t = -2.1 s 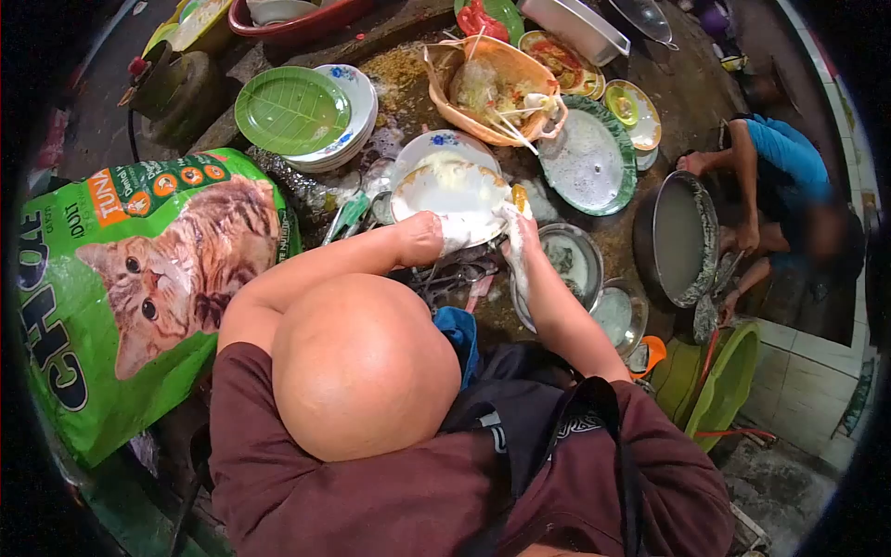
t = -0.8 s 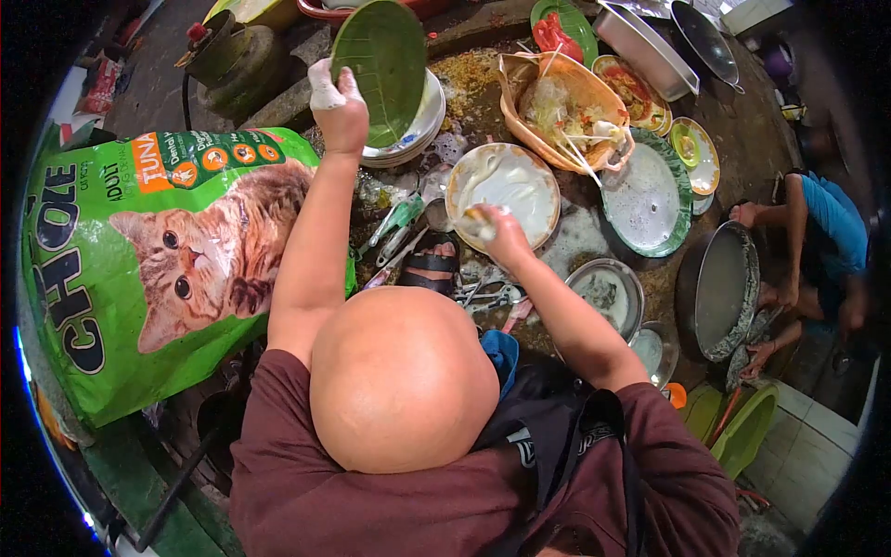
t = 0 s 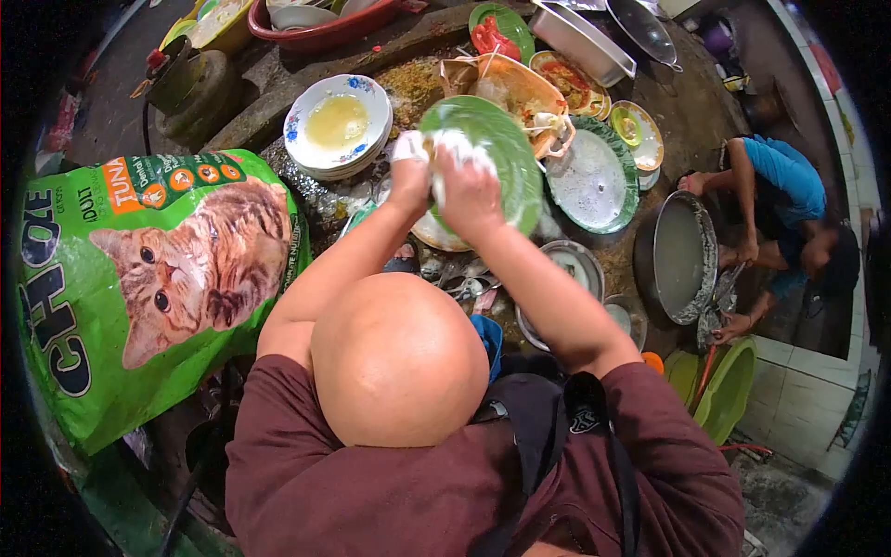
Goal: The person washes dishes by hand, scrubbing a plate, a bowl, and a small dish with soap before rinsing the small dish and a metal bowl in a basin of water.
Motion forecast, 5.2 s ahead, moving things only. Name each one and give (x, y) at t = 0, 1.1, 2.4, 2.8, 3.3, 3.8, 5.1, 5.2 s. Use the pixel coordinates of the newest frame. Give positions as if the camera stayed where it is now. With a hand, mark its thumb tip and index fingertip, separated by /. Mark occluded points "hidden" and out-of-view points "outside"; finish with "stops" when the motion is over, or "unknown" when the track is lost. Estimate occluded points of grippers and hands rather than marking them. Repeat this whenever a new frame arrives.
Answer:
yellow soapy sponge: (448, 148) (483, 209) (578, 134) (503, 170) (512, 182) (536, 170) (560, 278) (563, 278)
green oval plastic plate: (482, 167) (476, 157) (484, 193) (486, 204) (464, 179) (489, 206) (380, 224) (380, 224)
left hand: (428, 137)/(436, 137) (435, 137)/(435, 129) (429, 138)/(448, 144) (445, 141)/(468, 148) (410, 124)/(434, 125) (465, 148)/(477, 147) (300, 145)/(294, 148) (297, 148)/(292, 151)
right hand: (445, 182)/(439, 145) (473, 232)/(457, 203) (601, 123)/(589, 114) (499, 170)/(517, 144) (517, 200)/(520, 177) (532, 175)/(550, 155) (573, 281)/(575, 266) (573, 280)/(576, 268)

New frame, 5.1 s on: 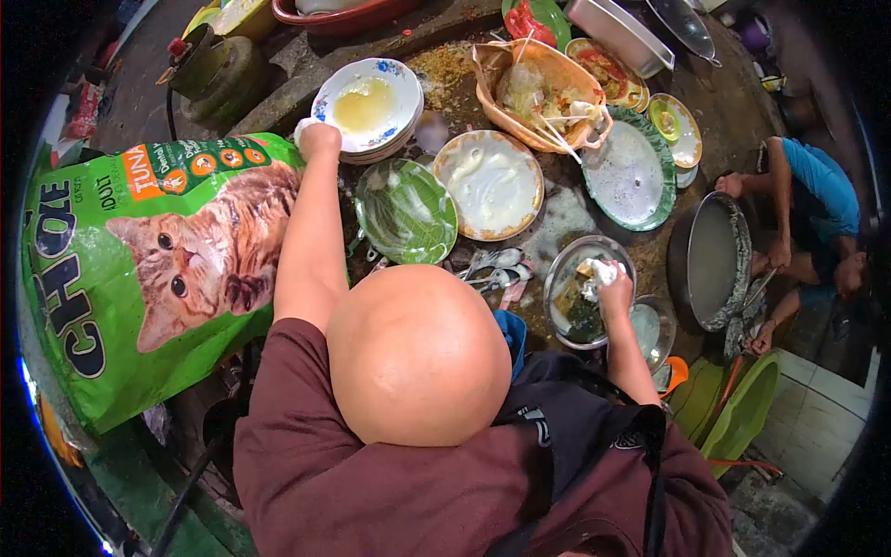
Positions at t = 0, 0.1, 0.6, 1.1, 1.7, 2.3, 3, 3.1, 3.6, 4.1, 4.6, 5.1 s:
yellow soapy sponge: (592, 274) (594, 274) (590, 266) (603, 249) (557, 116) (485, 163) (570, 136) (521, 138) (510, 147) (567, 168) (522, 171) (499, 151)
white bowl with blue flowers: (366, 104) (367, 105) (371, 98) (416, 86) (523, 135) (529, 166) (522, 179) (541, 184) (471, 133) (506, 161) (504, 165) (519, 194)
left hand: (327, 129)/(322, 132) (325, 132)/(320, 135) (328, 122)/(324, 119) (370, 100)/(372, 91) (498, 119)/(501, 117) (472, 139)/(493, 142) (483, 148)/(496, 147) (487, 143)/(504, 145) (473, 121)/(502, 136) (469, 122)/(482, 117) (482, 127)/(499, 127) (510, 164)/(518, 154)
right hand: (604, 278)/(607, 263) (605, 278)/(608, 265) (600, 266)/(604, 260) (623, 245)/(615, 240) (548, 138)/(566, 108) (485, 190)/(487, 145) (564, 174)/(550, 130) (516, 176)/(504, 132) (514, 176)/(522, 148) (549, 179)/(579, 153) (521, 186)/(542, 152) (506, 173)/(505, 134)

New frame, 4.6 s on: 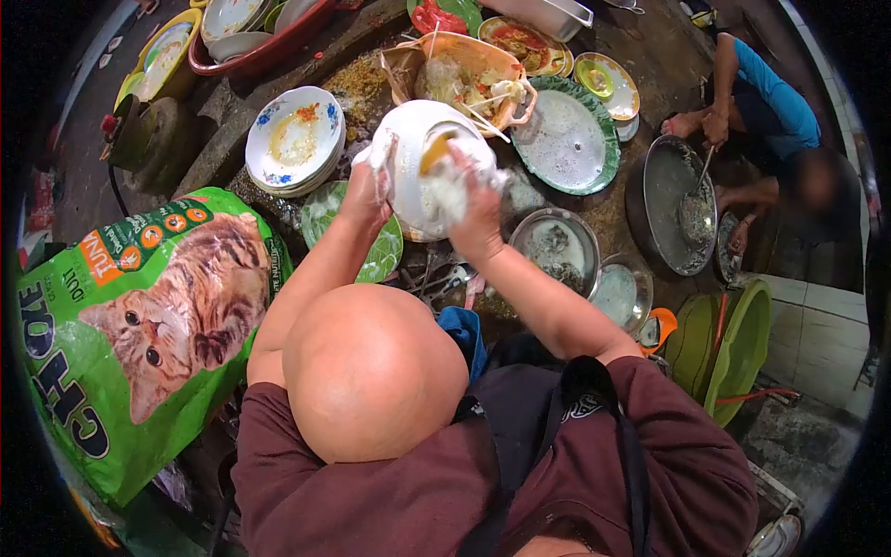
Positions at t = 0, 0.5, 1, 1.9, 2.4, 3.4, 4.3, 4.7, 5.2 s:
yellow soapy sponge: (441, 167) (410, 155) (458, 138) (475, 149) (481, 135) (546, 254) (558, 233) (581, 250) (684, 286)
white bowl with blue flowers: (429, 164) (450, 188) (468, 210) (429, 154) (421, 156) (430, 189) (426, 177) stops
left hand: (392, 134)/(411, 129) (426, 163)/(435, 151) (469, 199)/(474, 179) (376, 129)/(394, 118) (362, 137)/(376, 126) (437, 236)/(450, 223) (259, 167)/(256, 171) (262, 164)/(265, 162) (277, 151)/(280, 144)
right hand: (445, 181)/(456, 143) (422, 174)/(411, 136) (470, 145)/(480, 119) (467, 177)/(489, 153) (484, 171)/(501, 136) (556, 273)/(548, 244) (554, 246)/(563, 233) (588, 264)/(596, 241) (695, 300)/(698, 273)

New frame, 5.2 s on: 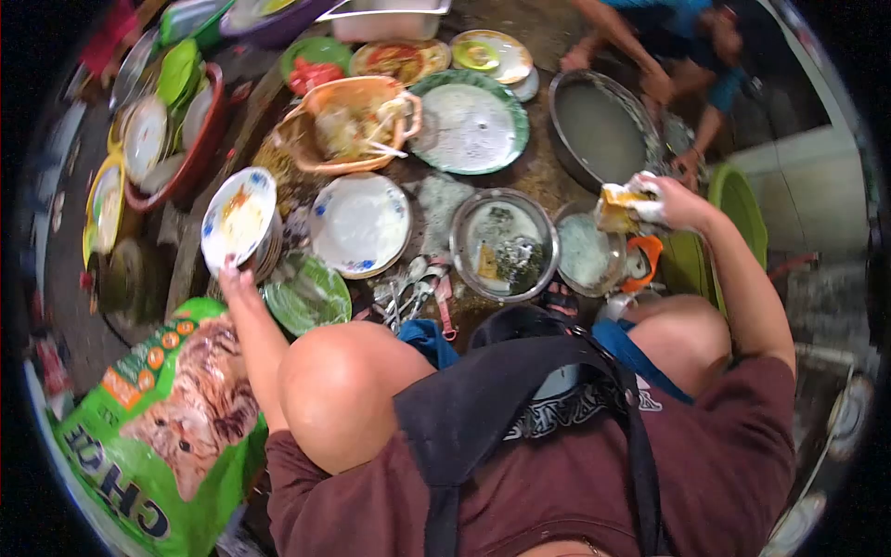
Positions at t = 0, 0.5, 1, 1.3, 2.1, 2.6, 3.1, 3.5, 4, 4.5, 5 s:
yellow soapy sponge: (621, 207) (568, 251) (575, 245) (577, 251) (578, 248) (564, 117) (478, 103) (429, 153) (470, 143) (435, 170) (446, 185)
white bowl with blue flowers: (238, 219) (372, 105) (487, 126) (473, 119) (482, 116) (482, 107) (458, 143) (433, 153) (441, 161) (459, 167) (441, 165)
left hand: (230, 250)/(231, 242) (316, 117)/(316, 103) (452, 130)/(454, 123) (445, 135)/(446, 133) (451, 138)/(447, 130) (433, 96)/(432, 83) (412, 133)/(421, 123) (392, 145)/(403, 140) (401, 146)/(409, 139) (409, 158)/(422, 150) (399, 164)/(410, 155)
right hand: (638, 216)/(631, 188) (583, 257)/(570, 241) (591, 254)/(576, 238) (595, 256)/(582, 240) (597, 253)/(586, 238) (581, 135)/(575, 106) (498, 107)/(489, 87) (449, 162)/(433, 132) (481, 157)/(466, 138) (448, 187)/(427, 162) (460, 194)/(447, 170)

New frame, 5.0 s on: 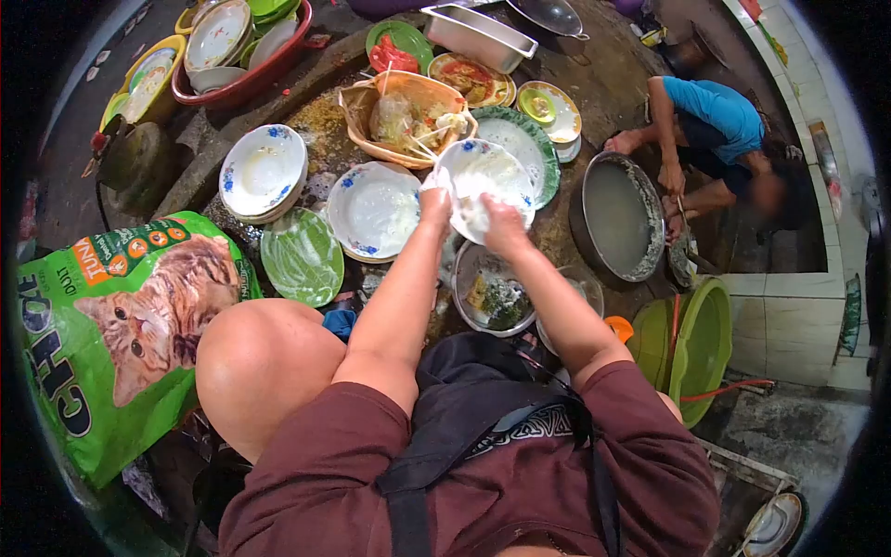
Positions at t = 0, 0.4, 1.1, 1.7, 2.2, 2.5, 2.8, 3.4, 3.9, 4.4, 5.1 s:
yellow soapy sponge: (477, 209) (486, 200) (471, 185) (489, 207) (473, 218) (484, 179) (528, 173) (470, 182) (565, 160) (526, 166) (528, 208)
white bowl with blue flowers: (484, 189) (490, 188) (500, 180) (481, 190) (478, 191) (511, 206) (507, 214) (497, 169) (502, 174) (522, 208) (476, 197)
left hand: (444, 172)/(456, 169) (447, 169)/(455, 166) (448, 153)/(456, 156) (444, 147)/(456, 151) (431, 166)/(452, 168) (463, 181)/(476, 179) (470, 184)/(478, 181) (451, 149)/(468, 149) (441, 156)/(460, 150) (493, 156)/(505, 153) (470, 166)/(477, 162)
right hand: (486, 221)/(484, 196) (491, 210)/(486, 194) (464, 204)/(474, 175) (507, 234)/(484, 204) (483, 227)/(476, 206) (483, 202)/(479, 181) (518, 181)/(521, 172) (468, 195)/(470, 183) (558, 158)/(558, 150) (545, 162)/(530, 159) (534, 202)/(528, 198)

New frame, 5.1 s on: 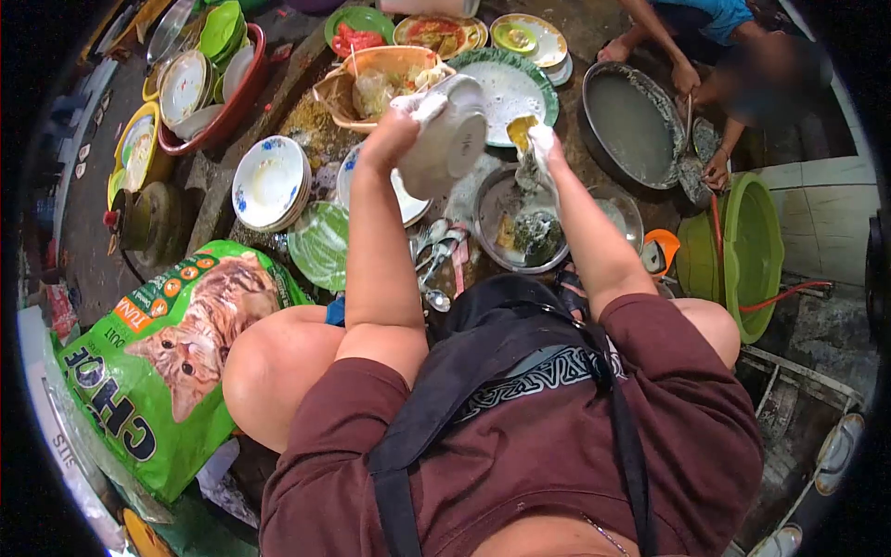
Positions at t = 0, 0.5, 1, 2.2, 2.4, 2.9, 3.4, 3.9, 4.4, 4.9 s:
yellow soapy sponge: (526, 136) (502, 204) (508, 184) (296, 153) (284, 136) (328, 153) (353, 171) (372, 148) (350, 171) (371, 140)
white bowl with blue flowers: (444, 136) (381, 184) (352, 204) stops
white bowl with blue flowers: (269, 180) (269, 180) (269, 180) (268, 164) (275, 148) (354, 143) (354, 141) (355, 141) (358, 133) (348, 137)
left hand: (441, 111)/(448, 105) (428, 185)/(426, 181) (334, 155)/(322, 152) (258, 193)/(246, 188) (256, 169)/(252, 161) (313, 158)/(314, 148) (306, 149)/(314, 138) (312, 149)/(324, 143) (312, 152)/(326, 144) (301, 148)/(312, 141)
right hand: (531, 128)/(523, 127) (501, 223)/(499, 199) (516, 169)/(516, 181) (302, 144)/(297, 144) (297, 123)/(290, 132) (341, 166)/(320, 148) (372, 173)/(355, 166) (394, 154)/(372, 144) (378, 176)/(360, 163) (387, 157)/(367, 141)

